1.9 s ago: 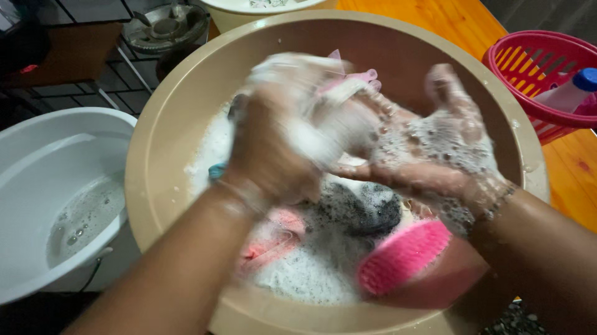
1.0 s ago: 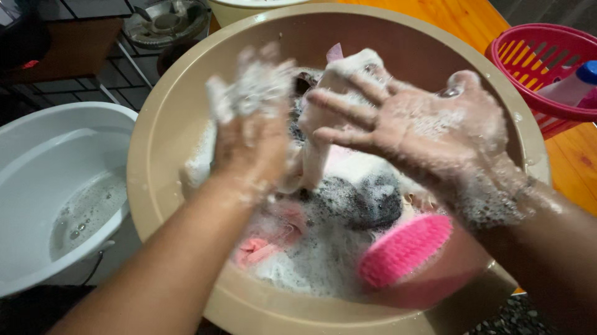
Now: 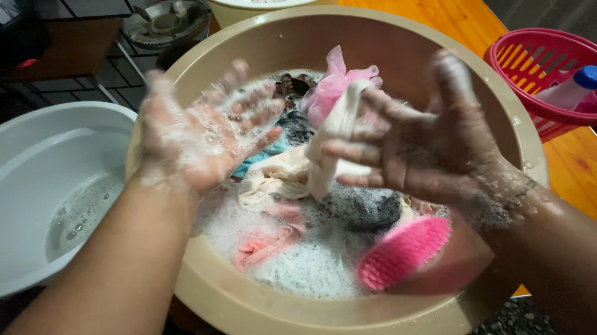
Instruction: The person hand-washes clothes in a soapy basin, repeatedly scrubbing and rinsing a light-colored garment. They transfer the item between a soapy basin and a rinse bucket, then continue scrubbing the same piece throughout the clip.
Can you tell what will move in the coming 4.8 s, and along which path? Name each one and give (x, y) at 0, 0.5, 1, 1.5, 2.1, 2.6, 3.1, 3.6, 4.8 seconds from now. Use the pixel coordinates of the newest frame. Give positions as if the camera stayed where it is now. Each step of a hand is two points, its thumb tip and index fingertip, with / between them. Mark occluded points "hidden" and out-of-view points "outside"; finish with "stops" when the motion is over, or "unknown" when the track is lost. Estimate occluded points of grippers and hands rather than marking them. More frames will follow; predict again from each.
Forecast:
cream-colored garment: (312, 158) (295, 174) (295, 174) (295, 174) (295, 174) (295, 174) (295, 174) (295, 174) (351, 135)
left hand: (163, 70)/(247, 72) (242, 64)/(285, 57) (303, 49)/(388, 53) (355, 88)/(371, 92) (439, 162)/(420, 188) (433, 114)/(425, 129) (282, 4)/(292, 5) (220, 173)/(226, 169) (359, 76)/(358, 92)
right hand: (434, 65)/(346, 98) (266, 189)/(265, 185) (335, 110)/(299, 112) (364, 86)/(345, 99) (385, 85)/(372, 66) (315, 150)/(308, 122) (358, 83)/(325, 62) (409, 95)/(382, 105) (378, 58)/(366, 46)

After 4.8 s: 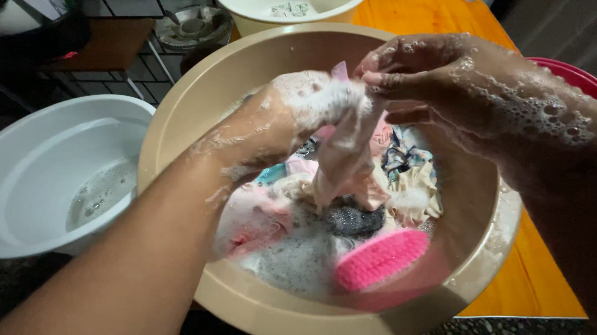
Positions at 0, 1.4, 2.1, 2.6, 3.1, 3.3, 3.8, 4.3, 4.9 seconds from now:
cream-colored garment: (340, 149) (431, 123) (323, 162) (332, 145) (337, 162) (335, 153) (439, 129) (369, 138) (318, 143)
left hand: (353, 98)/(354, 111) (388, 70)/(386, 93) (232, 38)/(276, 64) (304, 87)/(335, 132) (330, 91)/(347, 122) (340, 124)/(343, 146) (418, 80)/(401, 98) (375, 101)/(348, 95) (172, 20)/(273, 60)
right hand: (370, 84)/(363, 72) (341, 126)/(323, 149) (442, 55)/(349, 112) (448, 60)/(349, 102) (367, 144)/(358, 133) (390, 122)/(373, 99) (350, 123)/(345, 127) (376, 79)/(346, 110) (481, 65)/(371, 98)

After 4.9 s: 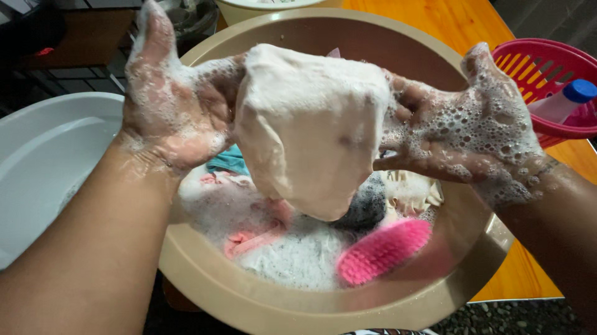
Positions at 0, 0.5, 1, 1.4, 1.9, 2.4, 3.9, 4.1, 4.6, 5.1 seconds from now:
cream-colored garment: (310, 130) (314, 190) (327, 133) (345, 115) (320, 154) (324, 134) (319, 180) (389, 114) (350, 115) (303, 196)
left hand: outside/(259, 43) (327, 151)/(334, 152) (243, 54)/(278, 71) (411, 101)/(407, 86) (267, 85)/(275, 74) (310, 55)/(309, 44) (292, 139)/(292, 112) (411, 183)/(446, 115) (402, 142)/(387, 96) (362, 165)/(367, 170)
right hand: (481, 43)/(366, 81) (324, 170)/(317, 158) (374, 66)/(338, 92) (339, 115)/(312, 127) (355, 121)/(344, 117) (352, 85)/(340, 125) (349, 160)/(349, 164) (323, 160)/(321, 162) (335, 165)/(331, 158) (283, 224)/(247, 125)

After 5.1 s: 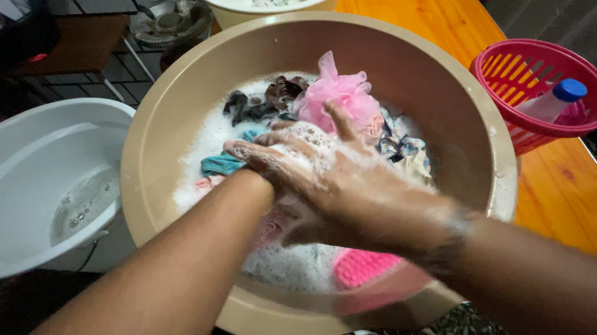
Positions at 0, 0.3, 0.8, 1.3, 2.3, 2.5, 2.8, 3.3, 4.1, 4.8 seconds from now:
cream-colored garment: (297, 200) (303, 202) (310, 198) (313, 186) (307, 179) (309, 194) stops
left hand: (354, 168)/(360, 173) (351, 192)/(357, 195) (323, 197)/(331, 187) (340, 135)/(329, 145) (396, 156)/(384, 174) (471, 163)/(435, 175) (381, 107)/(369, 114) (234, 19)/(245, 42) (126, 73)/(241, 63) (125, 65)/(244, 46)
right hand: (275, 231)/(235, 134) (283, 208)/(275, 148) (307, 176)/(306, 121) (309, 161)/(302, 151) (457, 84)/(369, 64) (432, 76)/(349, 57) (379, 69)/(319, 55) (448, 39)/(354, 29) (459, 66)/(389, 50) (461, 71)/(386, 50)

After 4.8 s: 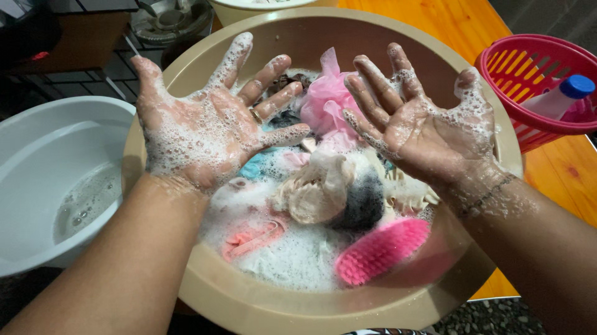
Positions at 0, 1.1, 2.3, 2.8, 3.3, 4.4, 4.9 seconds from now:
left hand: (131, 57)/(250, 38) (130, 27)/(275, 36) outside (299, 159)/(284, 163) (142, 89)/(259, 70) (452, 114)/(442, 118) (409, 76)/(351, 75)
right hand: (471, 64)/(394, 42) (475, 56)/(376, 55) (337, 106)/(324, 106) (354, 96)/(332, 105) (464, 73)/(375, 55) (384, 43)/(315, 36) (393, 44)/(318, 39)

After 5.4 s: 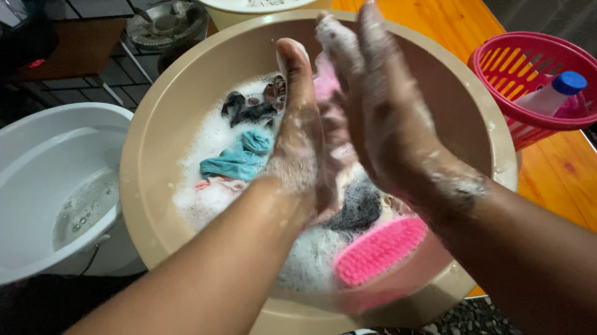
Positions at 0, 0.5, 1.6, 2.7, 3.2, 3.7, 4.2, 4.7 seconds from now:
cream-colored garment: (331, 195) (331, 195) (331, 195) (313, 131) (333, 138) (307, 162) (303, 147) (303, 150)
left hand: (291, 37)/(331, 70) (401, 97)/(360, 87) (276, 119)/(270, 129) (306, 103)/(313, 98) (340, 80)/(302, 44) (314, 75)/(314, 72) (225, 39)/(302, 65) (191, 39)/(286, 54)
right hand: (375, 27)/(337, 25) (311, 140)/(309, 68) (345, 129)/(336, 123) (370, 107)/(359, 109) (343, 111)/(339, 122) (324, 113)/(331, 121) (374, 67)/(322, 105) (441, 45)/(328, 81)

